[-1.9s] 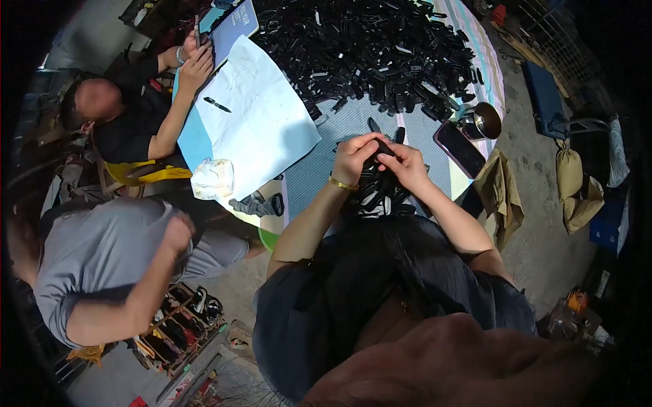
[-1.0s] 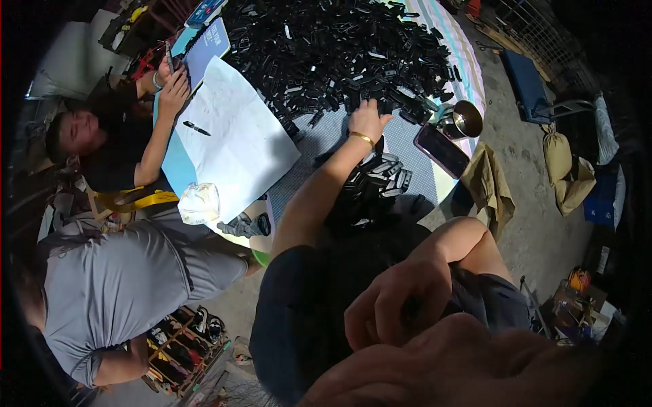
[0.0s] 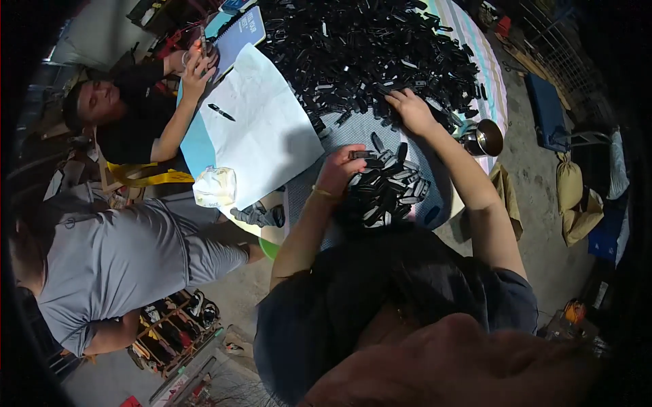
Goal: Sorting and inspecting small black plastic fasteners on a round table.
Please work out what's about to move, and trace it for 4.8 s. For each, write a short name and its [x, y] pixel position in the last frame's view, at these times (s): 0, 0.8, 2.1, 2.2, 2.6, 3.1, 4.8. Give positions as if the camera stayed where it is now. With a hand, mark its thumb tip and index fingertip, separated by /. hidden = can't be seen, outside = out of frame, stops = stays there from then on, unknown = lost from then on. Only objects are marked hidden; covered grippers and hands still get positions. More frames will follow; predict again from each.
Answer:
black plastic fastener: [360, 155] [369, 147] [377, 165] [373, 164] hidden hidden hidden
black plastic fastener: [387, 92] [384, 152] [382, 169] hidden hidden hidden hidden
left hand: [361, 162]/[363, 148] [369, 155]/[367, 138] [369, 161]/[378, 157] [367, 158]/[376, 156] [388, 135]/[383, 130] [389, 136]/[386, 132] [378, 159]/[383, 151]
right hand: [397, 108]/[388, 97] [382, 159]/[382, 147] [373, 177]/[376, 164] [375, 176]/[375, 163] [405, 116]/[400, 107] [399, 80]/[395, 76] [387, 172]/[388, 158]

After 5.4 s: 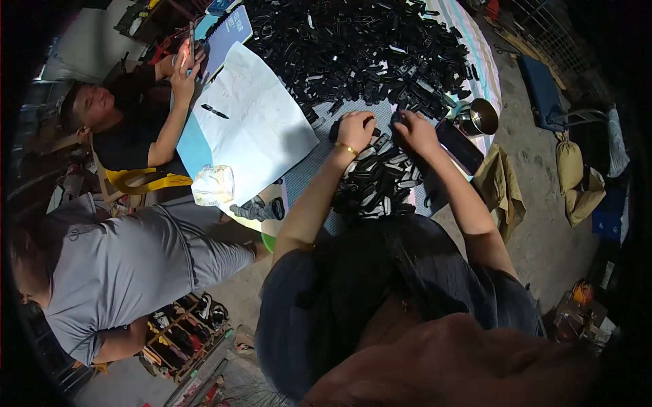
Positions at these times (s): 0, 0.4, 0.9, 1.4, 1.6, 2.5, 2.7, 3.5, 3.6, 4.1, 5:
black plastic fastener: hidden hidden [352, 133] [353, 128] [363, 133] [379, 145] [381, 146] hidden hidden hidden hidden
black plastic fastener: hidden hidden hidden [364, 103] [382, 131] [384, 148] [386, 149] hidden hidden hidden hidden
black plastic fastener: hidden hidden hidden hidden hidden hidden hidden [366, 125] [359, 132] [353, 128] [370, 134]
left hand: [373, 121]/[371, 117] [375, 132]/[370, 132] [345, 125]/[354, 122] [354, 129]/[358, 119] [364, 139]/[368, 133] [370, 144]/[375, 136] [373, 143]/[379, 137] [358, 118]/[360, 117] [348, 120]/[354, 119] [350, 129]/[349, 118] [368, 138]/[365, 124]
right hand: [394, 129]/[400, 115] [380, 123]/[381, 110] [369, 76]/[361, 70] [372, 111]/[369, 96] [378, 136]/[374, 122] [378, 155]/[379, 148] [378, 160]/[379, 152] [366, 132]/[366, 121] [368, 109]/[362, 100] [371, 79]/[370, 71] [376, 145]/[377, 132]

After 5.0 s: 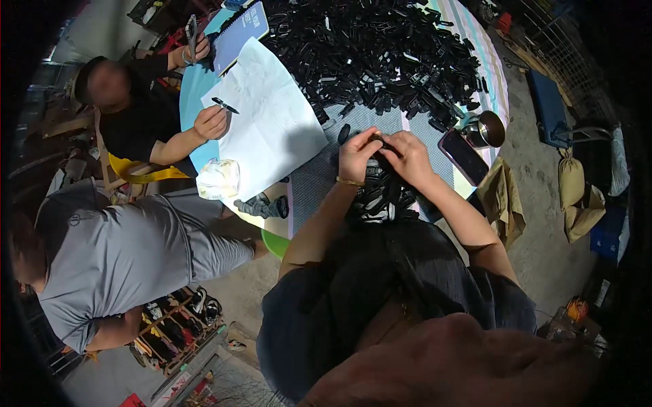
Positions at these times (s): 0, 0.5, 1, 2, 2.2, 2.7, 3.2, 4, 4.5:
black plastic fastener: [378, 139] [386, 153] hidden hidden hidden hidden hidden hidden hidden
black plastic fastener: hidden hidden [368, 130] [369, 138] [365, 135] [379, 139] [383, 150] hidden hidden
black plastic fastener: hidden hidden hidden [394, 64] [371, 90] [389, 142] [388, 154] hidden hidden
left hand: [376, 143]/[374, 129] [375, 151]/[384, 143] [376, 134]/[369, 125] [368, 138]/[371, 129] [366, 137]/[366, 126] [376, 147]/[377, 132] [374, 150]/[380, 142] [375, 148]/[371, 143] [352, 114]/[348, 109]
right hand: [384, 150]/[386, 137] [379, 164]/[381, 154] [417, 108]/[410, 100] [394, 73]/[397, 58] [382, 95]/[380, 83] [386, 149]/[385, 136] [381, 161]/[383, 154] [368, 86]/[365, 81] [373, 87]/[369, 80]

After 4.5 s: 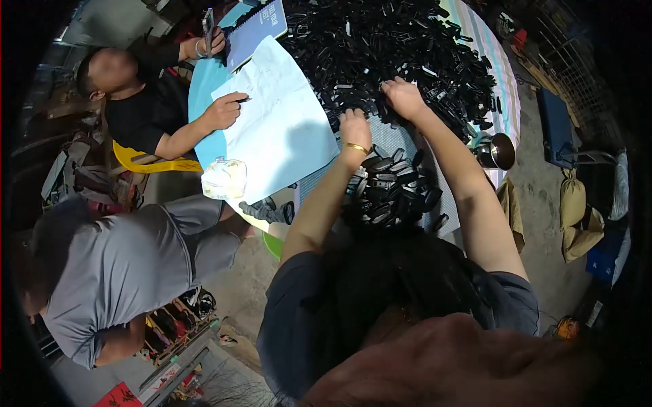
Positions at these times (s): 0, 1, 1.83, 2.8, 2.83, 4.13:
black plastic fastener: hidden [386, 142] [394, 168] hidden hidden hidden
black plastic fastener: hidden hidden hidden [387, 123] [387, 125] [393, 154]
black plastic fastener: hidden hidden hidden [412, 97] [413, 100] [406, 166]
left hand: [366, 123]/[362, 118] [381, 147]/[380, 132] [382, 164]/[389, 158] [391, 127]/[387, 119] [390, 128]/[385, 121] [394, 159]/[392, 144]
right hand: [389, 98]/[386, 90] [393, 140]/[389, 139] [387, 178]/[387, 170] [411, 106]/[412, 92] [412, 108]/[415, 93] [397, 168]/[403, 160]

